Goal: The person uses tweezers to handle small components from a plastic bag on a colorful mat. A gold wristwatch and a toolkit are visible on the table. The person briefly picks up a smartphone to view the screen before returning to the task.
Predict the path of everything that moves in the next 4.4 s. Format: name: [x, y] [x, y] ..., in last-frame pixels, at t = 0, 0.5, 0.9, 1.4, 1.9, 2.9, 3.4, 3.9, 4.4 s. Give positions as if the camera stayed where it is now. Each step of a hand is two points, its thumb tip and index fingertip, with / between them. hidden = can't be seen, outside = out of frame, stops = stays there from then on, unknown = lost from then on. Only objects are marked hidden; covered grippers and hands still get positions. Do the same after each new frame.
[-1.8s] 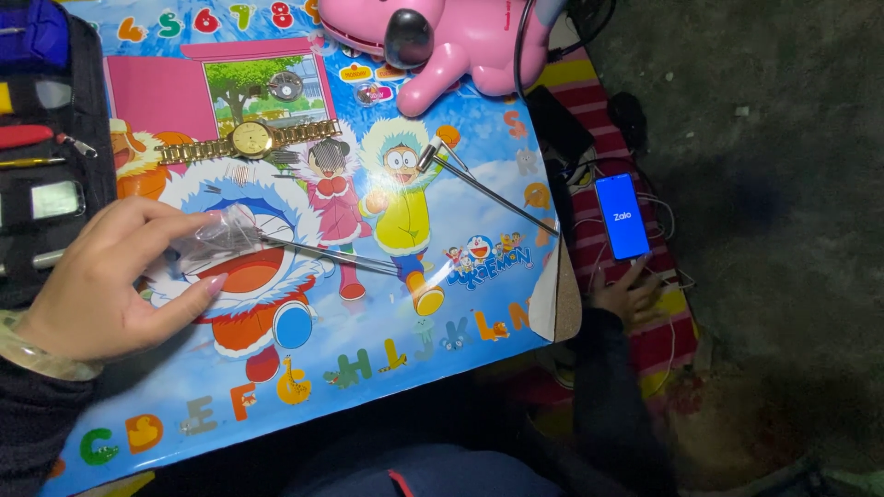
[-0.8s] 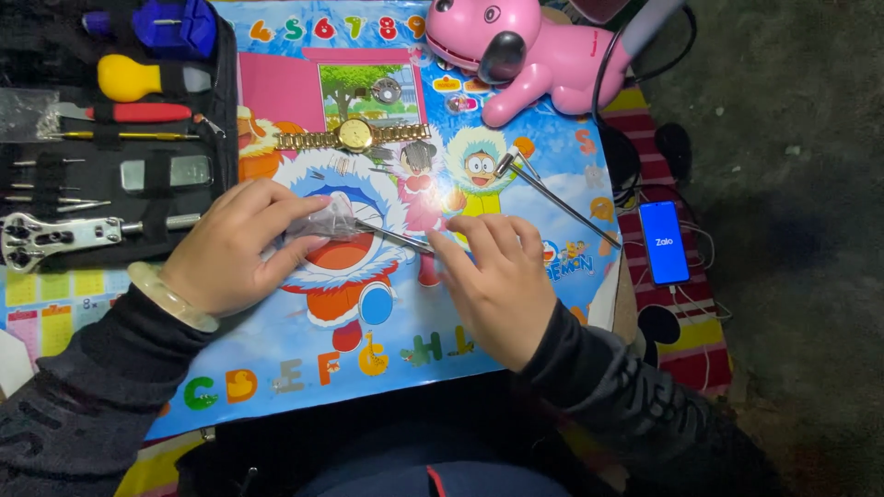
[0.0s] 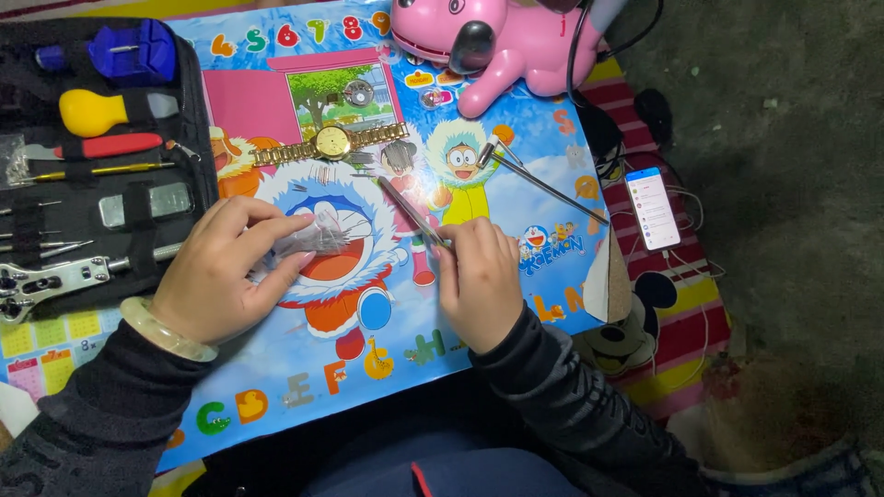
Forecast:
left hand: [306, 257]/[307, 217] [305, 261]/[311, 219] [305, 264]/[308, 223] [307, 262]/[310, 218] [305, 261]/[310, 215] [311, 266]/[317, 222] stops
right hand: [442, 249]/[441, 242] [435, 253]/[446, 253] [677, 214]/[681, 204] [623, 240]/[662, 204] [625, 233]/[666, 192] [638, 245]/[701, 216] [636, 245]/[697, 221] [642, 252]/[682, 220] [647, 253]/[677, 220]

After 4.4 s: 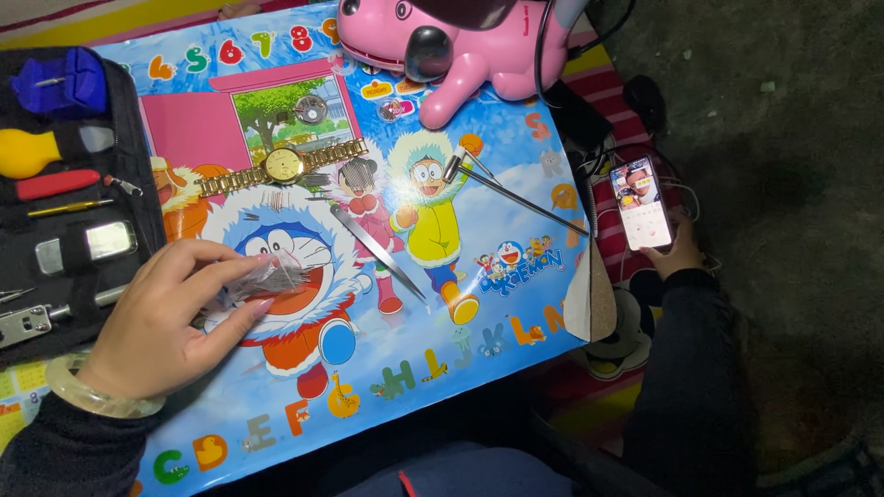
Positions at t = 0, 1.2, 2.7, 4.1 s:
right hand: [640, 251]/[671, 216] [633, 243]/[673, 214] [616, 236]/[676, 194] [616, 239]/[654, 208]

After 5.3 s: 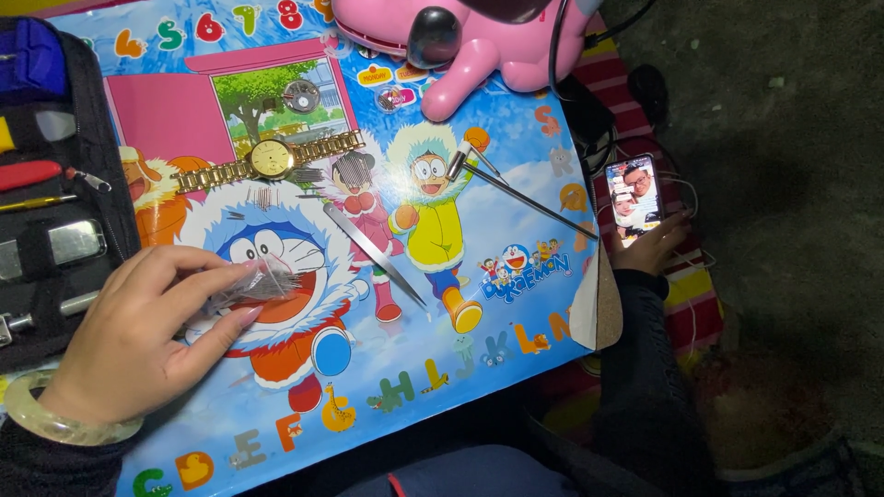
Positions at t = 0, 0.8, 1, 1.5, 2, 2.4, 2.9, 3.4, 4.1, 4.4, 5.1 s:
right hand: [610, 227]/[682, 215] [617, 232]/[669, 210] [615, 231]/[663, 212] [619, 234]/[674, 207] [628, 249]/[670, 210] [637, 253]/[663, 211] stops

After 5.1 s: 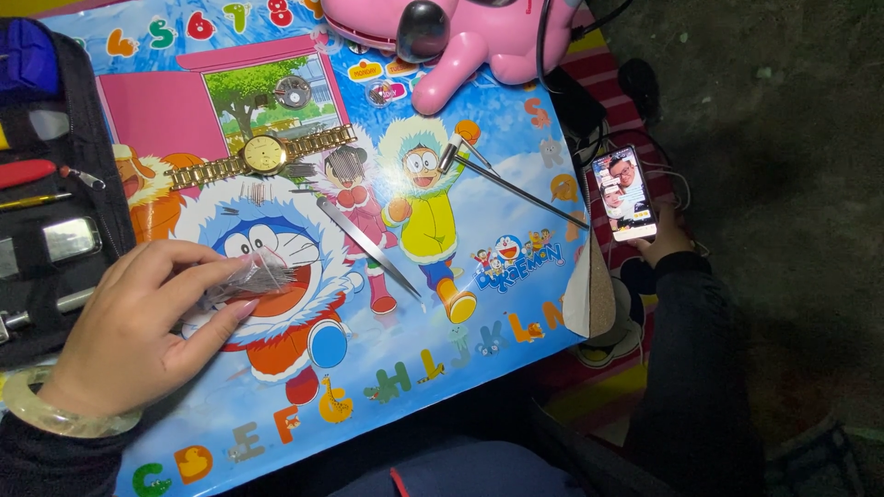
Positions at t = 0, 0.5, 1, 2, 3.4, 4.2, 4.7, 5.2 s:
smartphone: [624, 195] [625, 195] [626, 195] [640, 192] [558, 189] stops
metal tweezers: [367, 247] [367, 247] [367, 247] [367, 247] [328, 185] [313, 232] [295, 234] [227, 207]
small clear plastic bag of watch pins: [253, 276] [254, 277] [253, 278] [247, 284] [240, 259] [226, 264] stops
left hand: [247, 307]/[251, 261] [246, 306]/[247, 264] [246, 308]/[250, 264] [246, 317]/[246, 269] [218, 277]/[235, 254] [221, 282]/[221, 248] [223, 285]/[224, 253] [226, 285]/[227, 256]
right hand: [634, 245]/[661, 204] [630, 243]/[661, 202] [632, 237]/[657, 202] [662, 201]/[721, 198] [316, 211]/[316, 206] [297, 264]/[298, 228] [281, 249]/[260, 230] [198, 204]/[189, 199]

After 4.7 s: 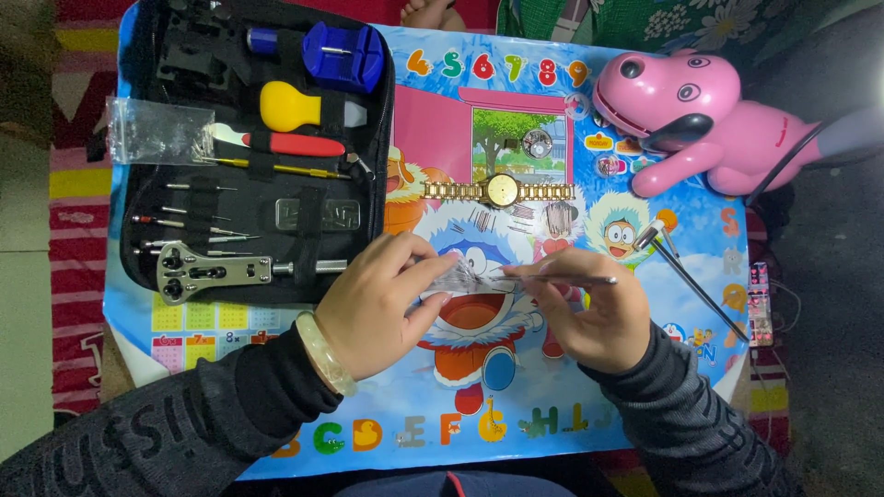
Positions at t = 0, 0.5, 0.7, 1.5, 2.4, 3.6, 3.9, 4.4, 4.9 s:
metal tweezers: [550, 279] [511, 242] [504, 238] [507, 236] [541, 272] [547, 273] [540, 274] [550, 274] [534, 278]
right hand: [525, 285]/[532, 270] [485, 230]/[492, 229] [485, 230]/[490, 227] [488, 228]/[493, 222] [520, 282]/[516, 265] [527, 279]/[520, 268] [521, 278]/[515, 269] [525, 276]/[520, 267] [512, 277]/[503, 271]

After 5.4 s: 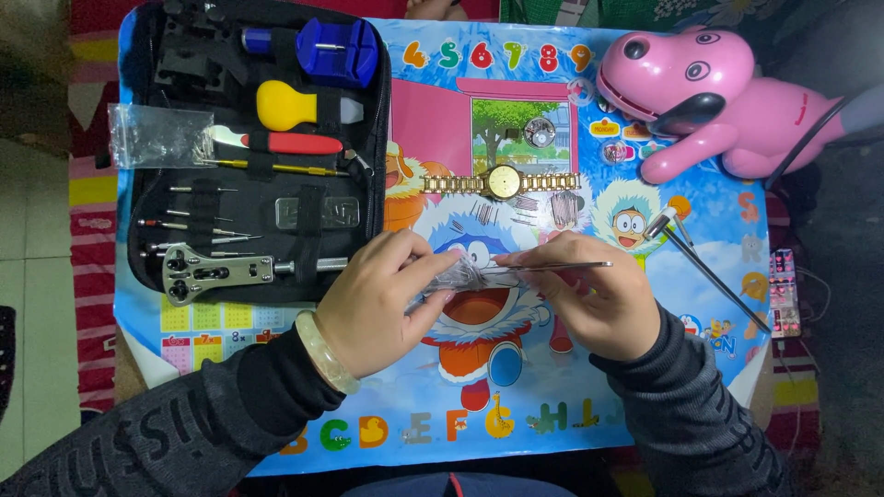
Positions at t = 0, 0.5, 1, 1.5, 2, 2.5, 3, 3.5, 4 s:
metal tweezers: [547, 268] [539, 272] [536, 266] [561, 258] [539, 272] [549, 256] [538, 264] [579, 243] [570, 223]
right hand: [522, 271]/[512, 263] [516, 275]/[505, 268] [521, 268]/[509, 261] [534, 265]/[523, 254] [520, 275]/[509, 267] [531, 263]/[521, 252] [522, 267]/[513, 260] [551, 250]/[542, 244] [544, 218]/[543, 213]

